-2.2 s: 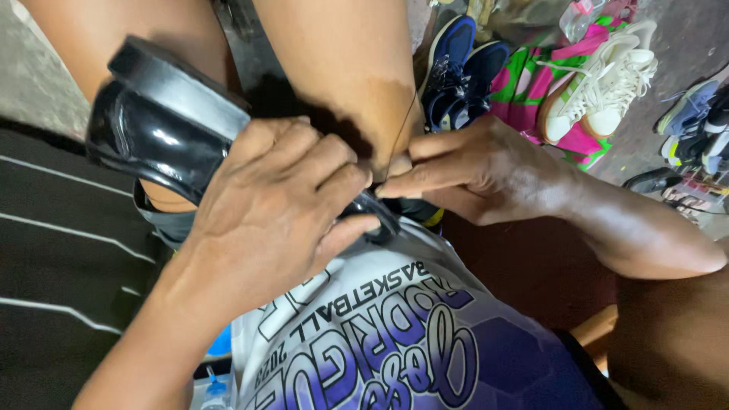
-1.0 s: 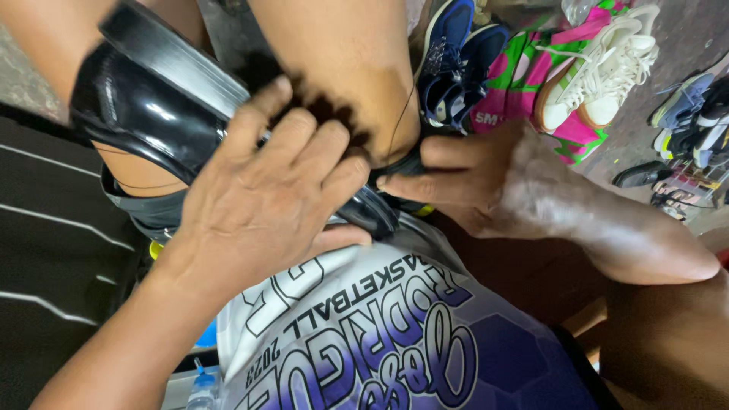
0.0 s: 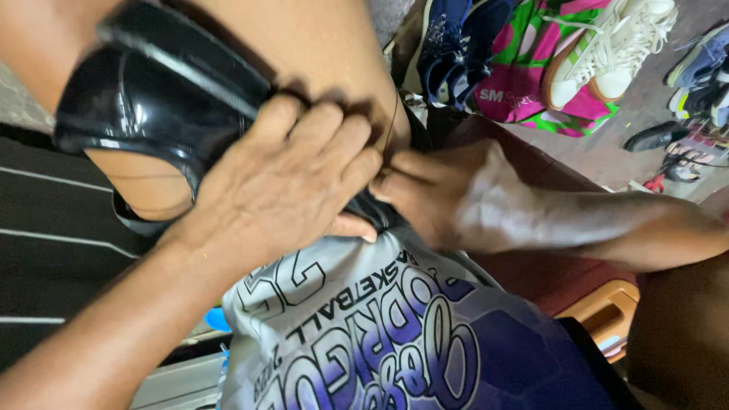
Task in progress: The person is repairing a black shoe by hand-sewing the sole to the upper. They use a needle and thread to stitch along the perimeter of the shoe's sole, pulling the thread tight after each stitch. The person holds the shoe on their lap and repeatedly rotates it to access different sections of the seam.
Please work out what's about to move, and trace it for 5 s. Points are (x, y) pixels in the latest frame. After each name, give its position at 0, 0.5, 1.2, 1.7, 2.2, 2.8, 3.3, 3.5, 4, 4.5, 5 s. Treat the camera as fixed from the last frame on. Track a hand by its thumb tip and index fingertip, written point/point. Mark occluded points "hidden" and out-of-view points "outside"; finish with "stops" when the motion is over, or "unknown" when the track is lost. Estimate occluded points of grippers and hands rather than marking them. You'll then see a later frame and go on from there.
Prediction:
black leather shoe: (222, 131) (243, 152) (236, 152) (248, 138) (256, 136) (261, 140) (265, 141) (274, 141) (269, 133) (265, 124) (264, 118)
stitching awl needle: (412, 184) (433, 181) (413, 181) (409, 156) (420, 182) hidden hidden hidden hidden (429, 170) (419, 158)
left hand: (364, 237)/(366, 147) (192, 177)/(169, 194) (292, 198)/(246, 178) (299, 179)/(255, 169) (312, 186)/(269, 168) (311, 195)/(276, 167) (310, 196)/(280, 165) (312, 191)/(287, 160) (305, 171)/(260, 146) (311, 173)/(279, 156) (314, 161)/(277, 153)
right hand: (413, 236)/(385, 209) (408, 185)/(397, 183) (388, 199)/(376, 166) (387, 167)/(384, 142) (403, 186)/(416, 172) (394, 186)/(412, 177) (392, 190)/(406, 178) (395, 193)/(407, 172) (411, 192)/(405, 167) (403, 199)/(380, 148) (399, 180)/(379, 143)

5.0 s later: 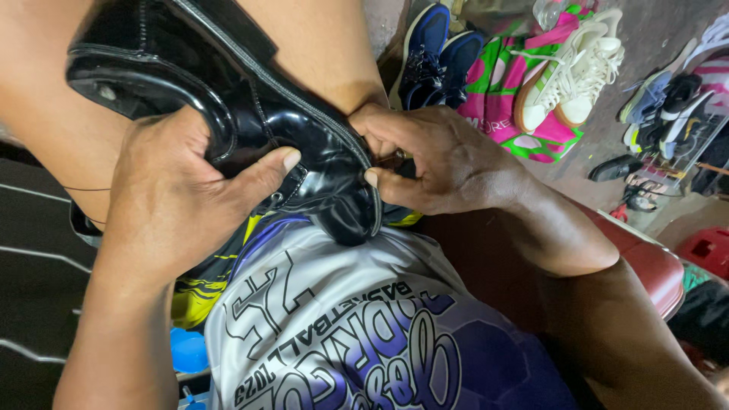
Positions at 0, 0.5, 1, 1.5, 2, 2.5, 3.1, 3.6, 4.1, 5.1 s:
black leather shoe: (245, 114) (251, 118) (243, 112) (249, 113) (250, 130) (243, 124) (277, 143) (312, 153) (306, 153) (298, 178)
stitching awl needle: (393, 157) (395, 159) (397, 155) (402, 156) (406, 175) hidden hidden (415, 169) (414, 171) (399, 187)
black sewing thread: (87, 189) (87, 189) (87, 189) (87, 189) (87, 189) (87, 189) (153, 209) (194, 222) (116, 258) (117, 229)
left hand: (292, 155)/(257, 147) (291, 156)/(255, 142) (293, 153)/(256, 135) (285, 155)/(255, 128) (287, 191)/(282, 161) (286, 236)/(282, 185) (250, 185)/(224, 179) (163, 231)/(147, 218) outside/(23, 277) (266, 196)/(280, 170)
right hand: (375, 179)/(356, 143) (376, 180)/(356, 144) (375, 177)/(343, 139) (385, 171)/(360, 131) (409, 183)/(384, 178) (408, 185)/(379, 172) (408, 187)/(392, 175) (438, 206)/(410, 172) (423, 179)/(401, 165) (421, 192)/(393, 183)

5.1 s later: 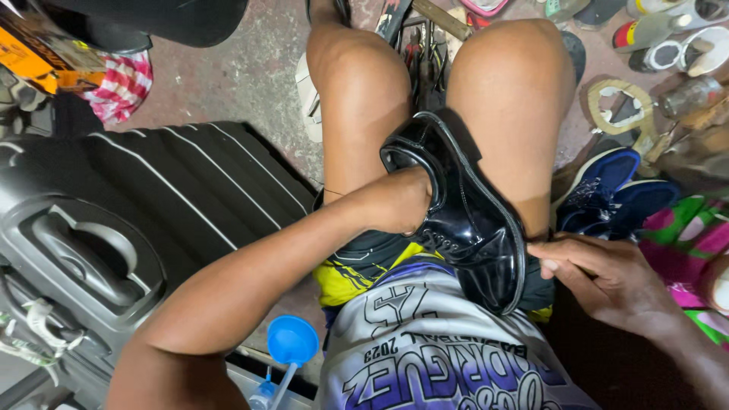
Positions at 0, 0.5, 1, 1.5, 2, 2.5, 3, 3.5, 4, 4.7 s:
black leather shoe: (458, 211) (454, 208) (453, 186) (455, 170) (449, 180) (470, 173) (525, 150) (523, 153) (498, 161) (507, 155)
stitching awl needle: (535, 253) (530, 253) (530, 249) (530, 244) (530, 239) (571, 242) (616, 245) (626, 282) (577, 254) hidden
black sewing thread: (334, 191) (335, 195) (343, 176) (345, 161) (355, 163) (538, 239) (574, 226) (618, 250) (400, 173) (573, 282)
left hand: (429, 213)/(447, 200) (449, 234)/(465, 208) (444, 226)/(463, 199) (431, 217)/(456, 191) (427, 209)/(456, 179) (444, 206)/(474, 198) (576, 263)/(571, 207) (593, 229)/(634, 180) (601, 284)/(644, 139) (592, 289)/(629, 146)
right hand: (553, 266)/(531, 247) (551, 268)/(529, 246) (551, 264)/(532, 238) (544, 245)/(543, 226) (529, 257)/(546, 239) (551, 244)/(600, 249) (594, 246)/(655, 263) (619, 311)/(613, 313) (564, 262)/(558, 249) outside

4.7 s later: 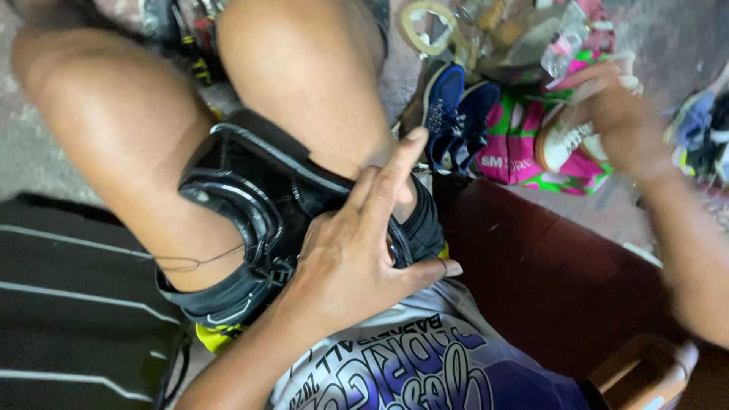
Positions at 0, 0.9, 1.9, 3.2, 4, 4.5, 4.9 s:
black leather shoe: (296, 199) (301, 213) (304, 206) (292, 229) (303, 217) (257, 205) (263, 203)
stitching awl needle: hidden (428, 230) (423, 215) (424, 172) (391, 188) (402, 161) (367, 256)
black sewing thread: (444, 245) (416, 218) (413, 207) (396, 147) (385, 186) stops
left hand: (447, 279)/(405, 131) (242, 257)/(231, 258) (255, 222)/(248, 201) (273, 267)/(278, 234) (321, 257)/(285, 201) (303, 299)/(290, 282) (307, 298)/(293, 275)
right hand: (599, 118)/(578, 119) (406, 277)/(392, 207) (392, 255)/(384, 199) (399, 192)/(405, 204) (384, 200)/(381, 219) (413, 168)/(402, 158) (380, 274)/(359, 266)

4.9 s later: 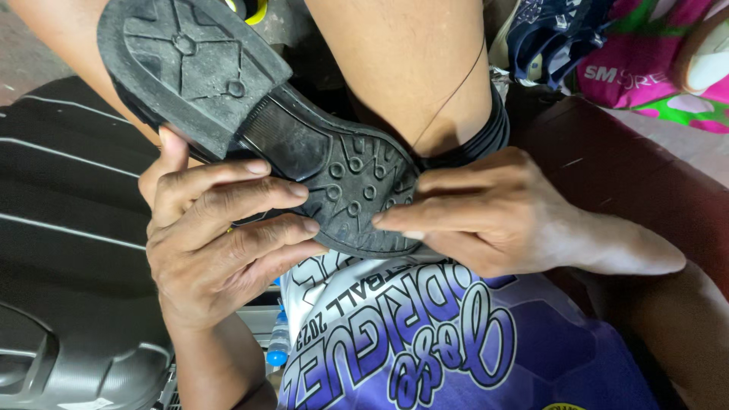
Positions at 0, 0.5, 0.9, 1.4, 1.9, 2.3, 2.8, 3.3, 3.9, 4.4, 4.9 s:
black leather shoe: (273, 131) (269, 132) (261, 127) (243, 126) (261, 136) (251, 149) (270, 131) (286, 118) (272, 124) (292, 129) (349, 134)
stitching awl needle: (399, 210) (387, 219) (382, 225) (374, 221) (395, 198) (392, 191) (399, 179) (406, 167) hidden hidden hidden
black sewing thread: (450, 97) (450, 97) (450, 97) (450, 97) (450, 97) (450, 97) (450, 97) (450, 97) (450, 97) (450, 97) (231, 182)
left hand: (321, 252)/(306, 226) (325, 249)/(310, 216) (336, 244)/(315, 198) (347, 240)/(332, 187) (215, 207)/(148, 168) (311, 268)/(298, 186) (360, 211)/(328, 156) (376, 204)/(343, 165) (326, 236)/(324, 165) (314, 193)/(309, 174) (178, 212)/(154, 199)
right hand: (412, 232)/(387, 221) (407, 243)/(374, 232) (422, 238)/(379, 223) (419, 229)/(368, 212) (443, 222)/(397, 202) (449, 202)/(389, 192) (455, 190)/(402, 185) (443, 196)/(398, 173) (437, 185)/(417, 175) (436, 166)/(424, 166) (464, 155)/(452, 150)

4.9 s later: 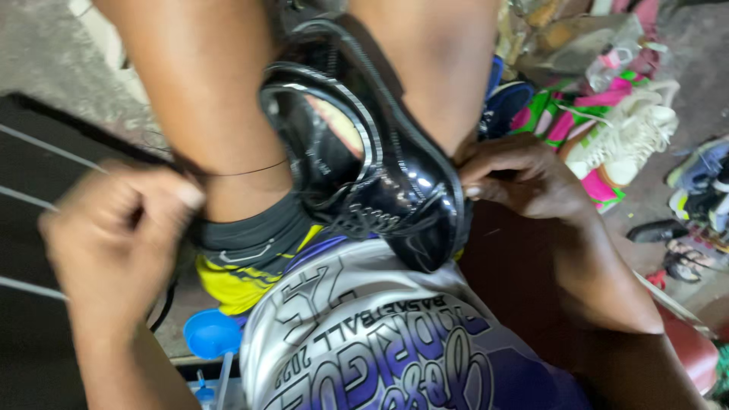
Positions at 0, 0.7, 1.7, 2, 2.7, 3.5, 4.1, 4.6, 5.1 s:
black leather shoe: (370, 154) (360, 144) (330, 132) (330, 138) (322, 143) (320, 135) (326, 136) (319, 138) (426, 115)
stitching awl needle: hidden (463, 191) (447, 194) (440, 199) (443, 190) (439, 189) (449, 191) (466, 185) (515, 185)
black sewing thread: (239, 172) (252, 165) (451, 152) (449, 161) (446, 167) (441, 164) (422, 202) (421, 198) (433, 198)
left hand: (192, 182)/(176, 161) (238, 169)/(238, 175) (335, 174)/(342, 133) (341, 191)/(347, 157) (323, 195)/(338, 165) (319, 190)/(333, 158) (314, 179)/(326, 145) (309, 181)/(320, 154) (459, 217)/(440, 156)
right hand: (466, 191)/(458, 184) (474, 195)/(460, 185) (466, 203)/(452, 194) (474, 209)/(449, 188) (477, 212)/(458, 175) (469, 209)/(454, 181) (450, 210)/(466, 190) (462, 192)/(518, 178) (495, 202)/(546, 192)

